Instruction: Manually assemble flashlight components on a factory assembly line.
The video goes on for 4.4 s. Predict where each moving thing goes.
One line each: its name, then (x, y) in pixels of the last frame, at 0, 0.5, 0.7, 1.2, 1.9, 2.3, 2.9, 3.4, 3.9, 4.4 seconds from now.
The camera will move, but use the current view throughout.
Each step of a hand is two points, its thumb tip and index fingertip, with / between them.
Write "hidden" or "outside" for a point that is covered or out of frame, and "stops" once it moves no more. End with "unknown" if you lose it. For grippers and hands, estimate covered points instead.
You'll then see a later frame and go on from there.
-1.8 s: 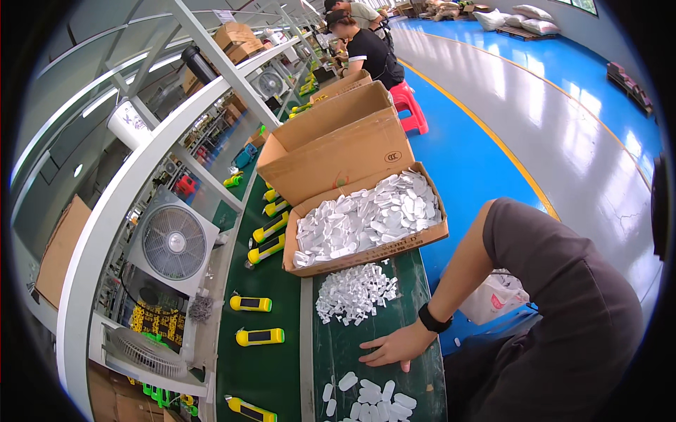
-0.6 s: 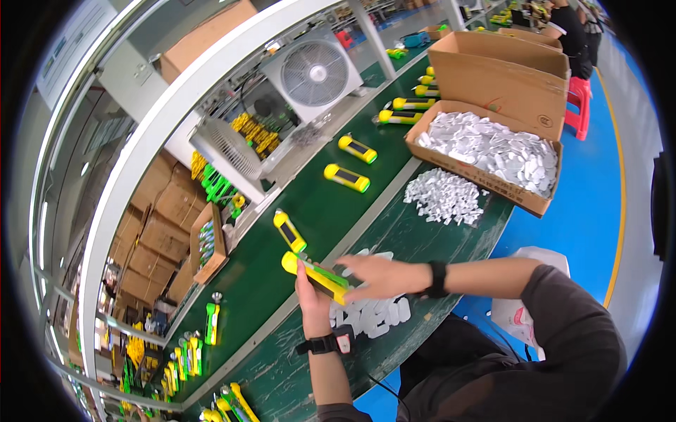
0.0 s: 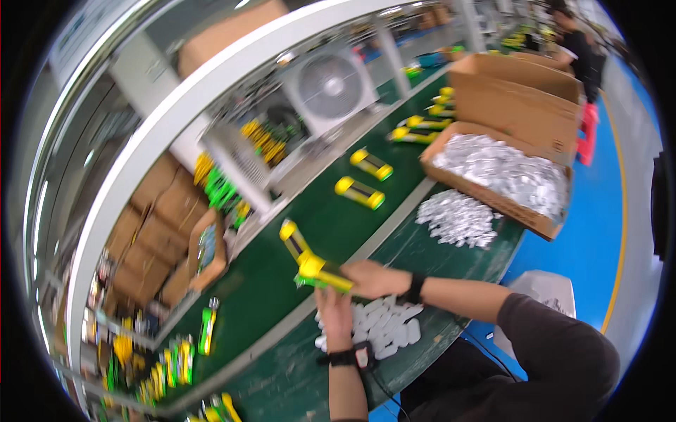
yellow and green solar flashlight: (323, 275) (332, 274) (334, 273) (337, 275) (335, 278) (334, 278) (336, 275) (327, 289) (326, 292) (332, 287)
right hand: (347, 288)/(348, 278) (361, 275)/(344, 269) (363, 277)/(348, 272) (364, 276)/(346, 273) (357, 279)/(341, 272) (357, 277)/(343, 267) (353, 288)/(346, 277) (386, 306)/(374, 286) (391, 304)/(387, 295) (376, 246)/(376, 251)

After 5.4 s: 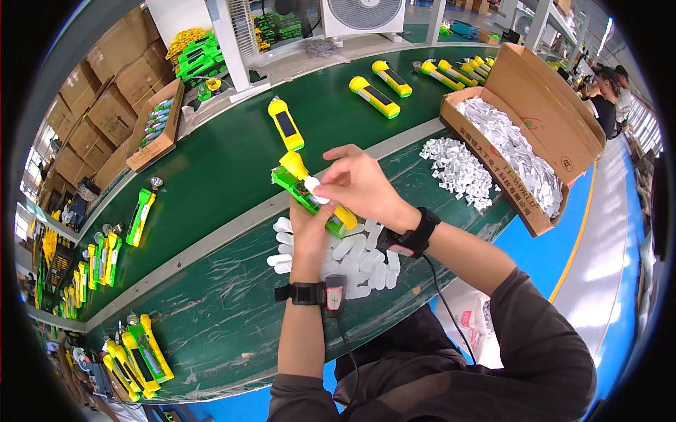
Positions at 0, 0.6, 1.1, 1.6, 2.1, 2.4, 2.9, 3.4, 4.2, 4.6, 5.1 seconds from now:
yellow and green solar flashlight: (314, 195) (299, 185) (298, 180) (294, 184) (312, 195) (311, 200) (310, 193) (309, 197) stops
white oblong plastic cover: (316, 190) (298, 197) (295, 193) (290, 196) (292, 192) (293, 198) (293, 189) (289, 197) (286, 198) (290, 196) (294, 196)
left hand: (333, 198)/(313, 178) (334, 192)/(307, 177) (327, 197)/(305, 183) (330, 197)/(308, 184) (300, 192)/(318, 184) (300, 195)/(314, 187) (289, 194)/(310, 182) (295, 194)/(307, 189) (290, 194)/(306, 188) stops
right hand: (320, 192)/(326, 187) (305, 200)/(312, 190) (304, 197)/(309, 191) (302, 200)/(306, 192) (329, 213)/(325, 189) (330, 220)/(326, 195) (330, 212)/(327, 191) (327, 215)/(325, 194) (324, 218)/(319, 196) (327, 215)/(322, 190) (333, 216)/(329, 193)

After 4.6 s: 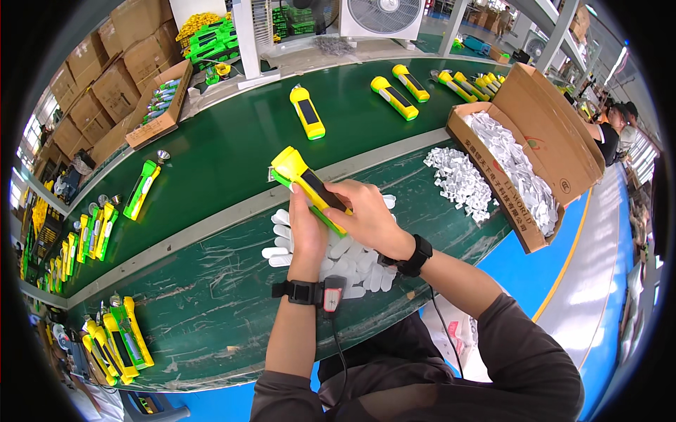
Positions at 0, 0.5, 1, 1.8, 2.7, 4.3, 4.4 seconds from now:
yellow and green solar flashlight: (312, 191) (316, 194) (314, 200) (356, 202) (341, 201) (328, 195) (326, 196)
white oblong plastic cover: (295, 188) (299, 188) (293, 192) (334, 193) hidden hidden hidden
left hand: (291, 186)/(312, 177) (294, 185)/(316, 179) (307, 183)/(317, 181) (338, 204)/(350, 186) (332, 209)/(316, 182) (329, 195)/(315, 171) (323, 192)/(314, 171)
right hand: (331, 210)/(329, 185) (337, 212)/(335, 189) (362, 194)/(360, 188) (374, 161)/(380, 164) (341, 162)/(341, 165) (346, 167)/(336, 173) (350, 168)/(337, 177)

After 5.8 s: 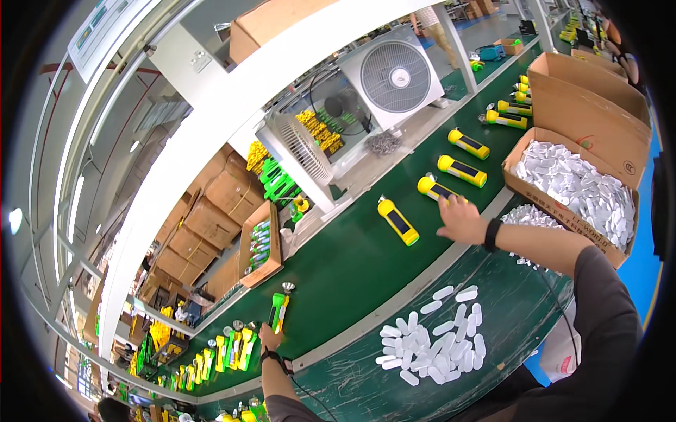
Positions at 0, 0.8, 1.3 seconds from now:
green and yellow flashlight with loose reflector: (278, 313) (406, 292) (418, 298)
left hand: (283, 332)/(267, 326) (426, 314)/(411, 310) (391, 302)/(416, 289)
right hand: (441, 235)/(446, 204) (412, 320)/(414, 313) (424, 308)/(424, 290)

